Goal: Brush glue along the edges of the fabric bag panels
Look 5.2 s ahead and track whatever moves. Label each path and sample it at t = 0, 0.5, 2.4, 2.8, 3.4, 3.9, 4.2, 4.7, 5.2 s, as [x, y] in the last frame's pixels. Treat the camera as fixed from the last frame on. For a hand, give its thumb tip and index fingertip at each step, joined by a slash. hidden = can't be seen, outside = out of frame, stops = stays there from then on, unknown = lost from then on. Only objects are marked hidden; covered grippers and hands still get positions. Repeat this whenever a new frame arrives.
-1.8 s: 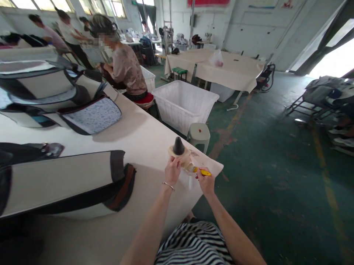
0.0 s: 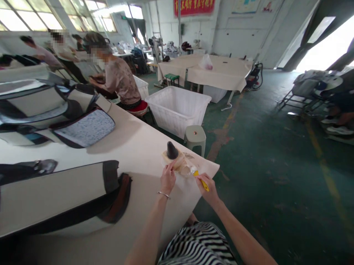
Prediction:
yellow-handled glue brush: [201, 180] [210, 167] hidden [182, 175] [145, 185] [161, 203] [144, 237] [117, 221] [107, 204]
beige and black bag panel with floral lining: [55, 195] [55, 195] [63, 194] [42, 222] [105, 247] [103, 263] outside outside outside
left hand: [172, 170]/[175, 160] [183, 174]/[186, 176] [78, 177]/[71, 173] [71, 231]/[65, 241] [106, 224]/[108, 217] [106, 206]/[112, 203] [89, 228]/[100, 220] [73, 243]/[92, 224] [72, 237]/[90, 223]
right hand: [196, 179]/[193, 178] [210, 166]/[207, 167] unknown

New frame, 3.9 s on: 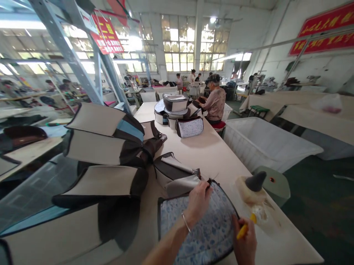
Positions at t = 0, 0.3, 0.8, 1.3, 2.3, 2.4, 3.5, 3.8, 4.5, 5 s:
yellow-handled glue brush: [247, 225] [223, 239] [237, 207] [228, 189] [236, 178] [236, 178] [217, 173] [216, 176] [214, 165] [173, 180]
beige and black bag panel with floral lining: [196, 225] [175, 223] [174, 225] [176, 222] [185, 210] [184, 211] [184, 211] [184, 210] [187, 205] [170, 234]
left hand: [210, 188]/[211, 189] [202, 193]/[205, 194] [197, 195]/[201, 192] [196, 191]/[199, 190] [213, 190]/[208, 189] [209, 190]/[206, 189] [201, 195]/[198, 189] [201, 194]/[196, 189] [170, 204]/[169, 195] [132, 221]/[140, 206]
right hand: [233, 220]/[238, 224] [216, 232]/[219, 236] [225, 204]/[226, 197] [217, 188]/[218, 186] [229, 175]/[228, 176] [229, 176]/[228, 177] [211, 173]/[211, 175] [210, 176]/[209, 177] [208, 163]/[208, 164] [166, 183]/[165, 183]

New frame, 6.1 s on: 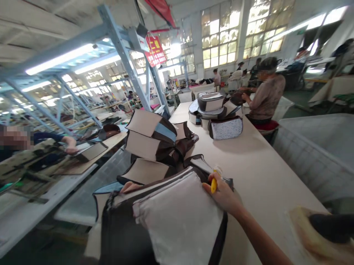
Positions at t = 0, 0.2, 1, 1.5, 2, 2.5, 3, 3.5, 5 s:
yellow-handled glue brush: [215, 181] [227, 182] [247, 186] [263, 189] [287, 190] [258, 179] [236, 177] [236, 178] [196, 183]
beige and black bag panel with floral lining: [166, 221] [177, 215] [215, 220] [216, 222] [214, 221] [208, 227] [210, 227] [210, 227] [180, 234]
right hand: [205, 184]/[209, 182] [217, 183]/[223, 183] unknown

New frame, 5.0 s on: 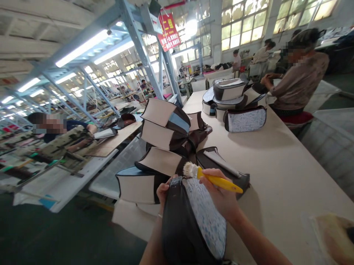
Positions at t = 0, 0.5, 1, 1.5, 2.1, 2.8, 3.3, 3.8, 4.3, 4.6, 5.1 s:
yellow-handled glue brush: [213, 179] [219, 178] [255, 198] outside [263, 190] [270, 222] [301, 200] [256, 184] [275, 181] [305, 193] [265, 165]
beige and black bag panel with floral lining: [192, 222] [196, 220] [215, 205] [266, 138] [275, 142] stops
bag panel with blue lining and brown stripe: [224, 166] [224, 166] [224, 166] [224, 166] [216, 188] [220, 208] [214, 217] [213, 222] [219, 220] [238, 211] [227, 211]
left hand: [170, 185]/[173, 183] [174, 183]/[178, 180] [198, 173]/[199, 165] [208, 158]/[208, 156] [235, 213]/[236, 209] [240, 185]/[237, 185] [240, 186]/[242, 189] [242, 190]/[242, 193] [249, 190]/[248, 194] [244, 173]/[245, 177] [235, 185]/[237, 178]
right hand: [203, 180]/[203, 175] [207, 180]/[207, 179] [235, 202]/[252, 203] [336, 126]/outside [249, 188]/[254, 190] [255, 215]/[259, 222] [294, 198]/[286, 189] [250, 183]/[251, 186] [268, 180]/[269, 182] [294, 182]/[291, 180] [249, 163]/[249, 163]

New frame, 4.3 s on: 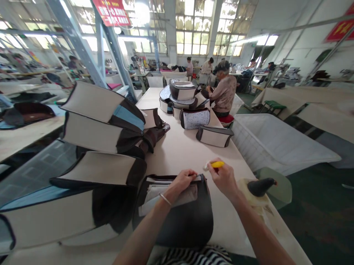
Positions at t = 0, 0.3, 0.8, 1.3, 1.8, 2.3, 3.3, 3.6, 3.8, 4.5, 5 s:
yellow-handled glue brush: [214, 165] [229, 169] [207, 154] [199, 148] [204, 149] [207, 146] [199, 163] [205, 178] [225, 174] [241, 176] [224, 170]
bag panel with blue lining and brown stripe: [174, 212] [186, 197] [180, 201] [179, 202] [181, 205] [181, 201] [171, 207] [181, 201] [197, 197] [186, 204] [189, 208]
left hand: [198, 177]/[198, 180] [194, 163]/[195, 167] [187, 175]/[188, 168] [187, 178]/[185, 173] [191, 182]/[189, 176] [161, 175]/[164, 166] [150, 174]/[155, 173] [153, 171]/[158, 170] [167, 174]/[168, 175] [202, 168]/[204, 171] [206, 173]/[209, 174]
right hand: [210, 165]/[210, 167] [223, 163]/[222, 162] [196, 153]/[196, 154] [193, 146]/[193, 149] [196, 149]/[196, 152] [201, 143]/[201, 147] [194, 165]/[192, 163] [200, 177]/[203, 178] [215, 174]/[219, 176] [235, 172]/[232, 168] [217, 167]/[216, 168]

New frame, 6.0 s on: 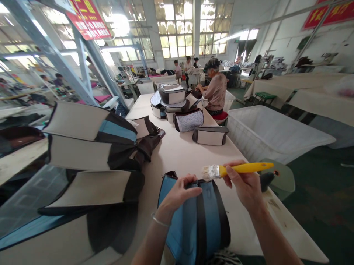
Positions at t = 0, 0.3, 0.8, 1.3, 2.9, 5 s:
yellow-handled glue brush: [238, 169] [223, 169] [226, 167] [232, 165] [190, 178] hidden
bag panel with blue lining and brown stripe: [194, 219] [195, 220] [191, 218] [190, 215] [166, 227] [214, 149]
left hand: [203, 190]/[199, 189] [203, 193]/[198, 192] [202, 194]/[199, 192] [199, 190]/[196, 188] [144, 189]/[160, 185] [107, 124]/[102, 109]
right hand: [227, 168]/[225, 167] [218, 166]/[217, 171] [213, 165]/[215, 170] [218, 162]/[219, 165] [181, 176]/[182, 178] unknown

